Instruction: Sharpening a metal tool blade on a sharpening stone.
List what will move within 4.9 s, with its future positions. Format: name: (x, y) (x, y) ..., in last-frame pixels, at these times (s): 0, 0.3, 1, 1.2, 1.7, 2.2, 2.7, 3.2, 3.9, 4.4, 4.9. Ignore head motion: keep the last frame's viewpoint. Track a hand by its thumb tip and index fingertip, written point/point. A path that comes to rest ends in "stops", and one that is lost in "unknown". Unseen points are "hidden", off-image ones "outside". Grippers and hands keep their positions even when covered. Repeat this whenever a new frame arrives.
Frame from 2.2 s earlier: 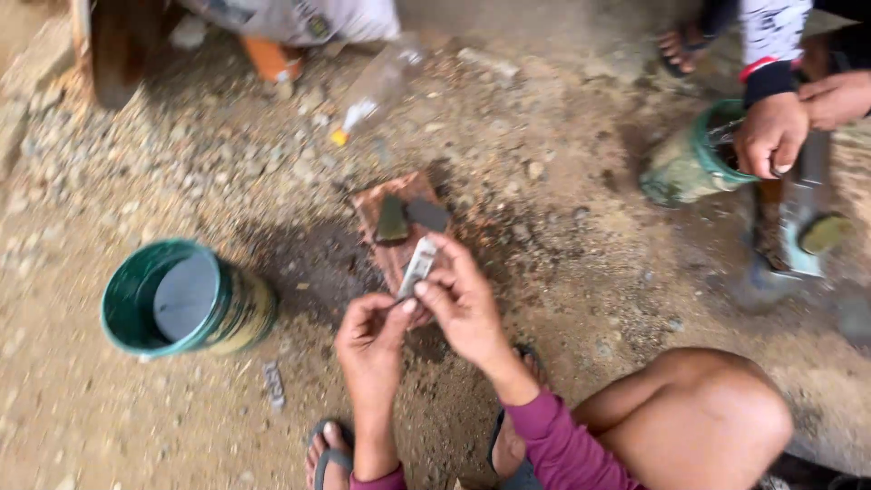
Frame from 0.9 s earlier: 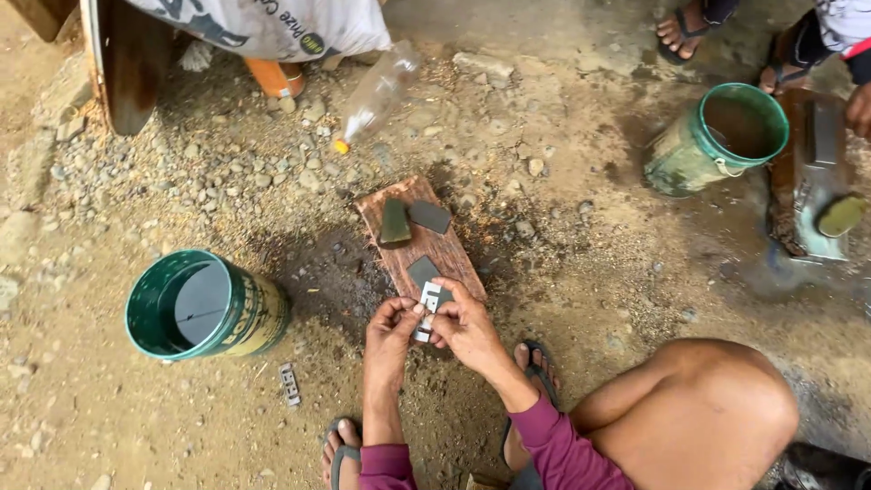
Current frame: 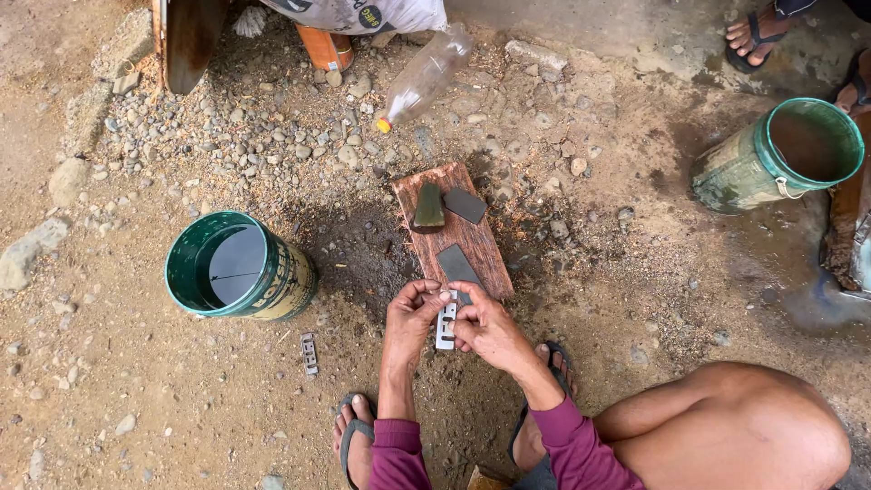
slotted metal blade: (446, 320) (446, 320) (467, 302) (468, 301) (449, 320) (455, 309) (472, 289) (473, 279) (450, 314) (476, 286) (468, 261)
left hand: (443, 293)/(441, 286) (431, 288)/(434, 287) (462, 308)/(455, 280) (463, 305)/(457, 280) (437, 279)/(437, 272) (445, 279)/(442, 271) (460, 284)/(459, 276) (462, 290)/(465, 286) (432, 328)/(438, 322) (454, 307)/(459, 304) (478, 300)/(485, 306)
right hand: (453, 325)/(451, 286) (454, 326)/(447, 289) (471, 310)/(468, 264) (473, 309)/(472, 265) (457, 323)/(451, 283) (463, 316)/(461, 277) (479, 296)/(483, 257) (480, 287)/(489, 249) (445, 332)/(459, 292) (465, 295)/(484, 266) (460, 271)/(482, 240)

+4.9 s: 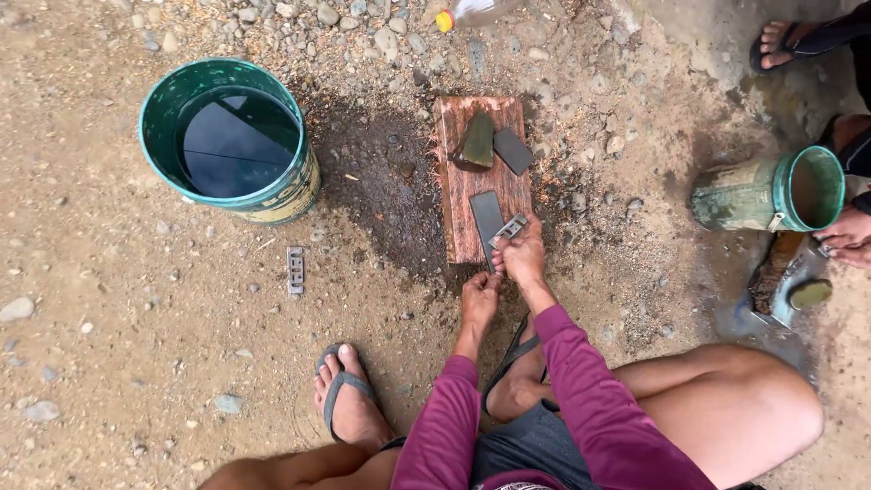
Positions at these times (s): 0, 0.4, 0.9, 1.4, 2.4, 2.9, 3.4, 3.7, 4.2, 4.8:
slotted metal blade: (509, 230) (513, 239) (511, 250) (514, 210) (514, 249) (520, 211) (514, 262) (511, 234) (507, 250) (502, 218)
left hand: (500, 272)/(503, 279) (506, 275)/(511, 274) (508, 284)/(512, 287) (507, 291)/(512, 291) (503, 292)/(508, 292) stops
right hand: (500, 239)/(529, 211) (502, 251)/(527, 224) (502, 250)/(527, 228) (501, 225)/(524, 202) (501, 246)/(526, 222) (505, 227)/(528, 208) (504, 257)/(524, 238) (502, 239)/(528, 217) (494, 246)/(519, 221) (491, 228)/(516, 206)

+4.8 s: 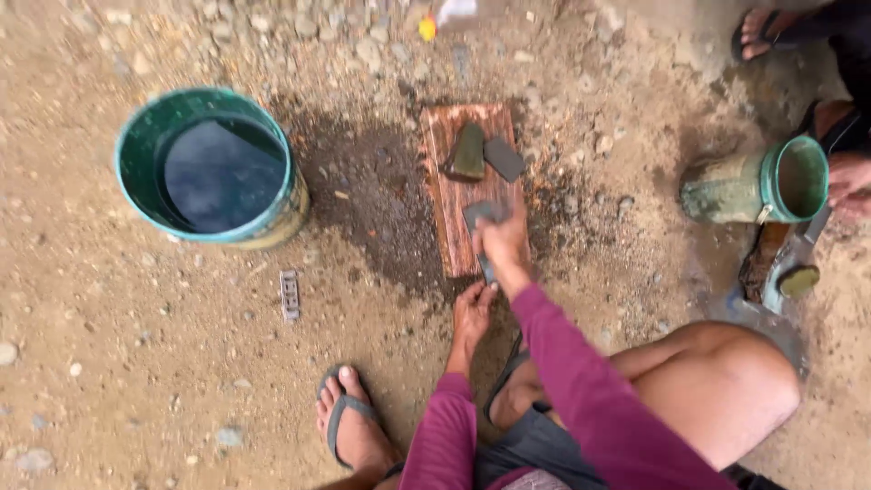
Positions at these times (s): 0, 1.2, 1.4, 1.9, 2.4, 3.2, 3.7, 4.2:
slotted metal blade: (491, 214) (496, 247) (497, 212) (502, 253) (507, 209) (503, 200) (503, 243) (499, 195)
right hand: (480, 224)/(505, 202) (484, 248)/(508, 226) (486, 228)/(511, 205) (491, 243)/(515, 215) (492, 221)/(514, 201) (492, 222)/(513, 202) (493, 240)/(516, 217) (488, 215)/(519, 184)

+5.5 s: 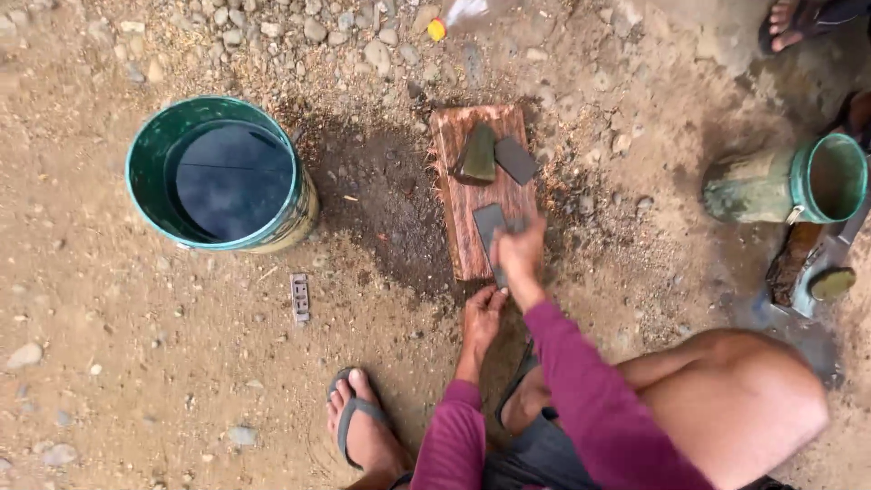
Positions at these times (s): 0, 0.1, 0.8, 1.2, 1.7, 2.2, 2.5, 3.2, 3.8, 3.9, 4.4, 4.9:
slotted metal blade: (513, 229) (517, 201) (594, 296) (611, 311) (598, 314) (604, 322) (605, 318) (472, 317) (496, 251) (495, 251) (489, 267) (490, 249)
left hand: (502, 293)/(500, 290) (503, 292)/(493, 288) (561, 342)/(563, 323) (577, 355)/(578, 337) (582, 347)/(565, 334) (590, 357)/(567, 339) (589, 354)/(566, 339) (467, 295)/(470, 292) (487, 302)/(480, 298) (496, 303)/(486, 303) (497, 295)/(495, 300) (498, 296)/(496, 298)
right hand: (498, 232)/(524, 202) (500, 207)/(535, 184) (586, 311)/(617, 245) (599, 324)/(640, 258) (589, 322)/(630, 255) (593, 327)/(635, 264) (589, 327)/(633, 267) (483, 321)/(478, 285) (498, 251)/(507, 231) (494, 249)/(507, 231) (491, 262)/(500, 249) (492, 244)/(502, 229)

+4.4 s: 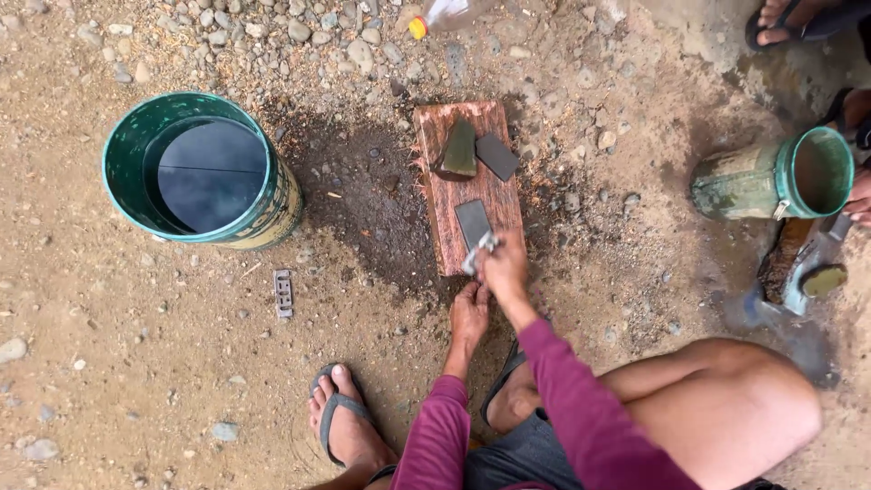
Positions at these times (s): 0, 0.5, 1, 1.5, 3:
slotted metal blade: (479, 253) (480, 236) (491, 208) (485, 260) (495, 222)
right hand: (481, 248)/(490, 235) (482, 231)/(492, 216) (484, 220)/(496, 207) (488, 248)/(499, 235) (492, 224)/(504, 211)

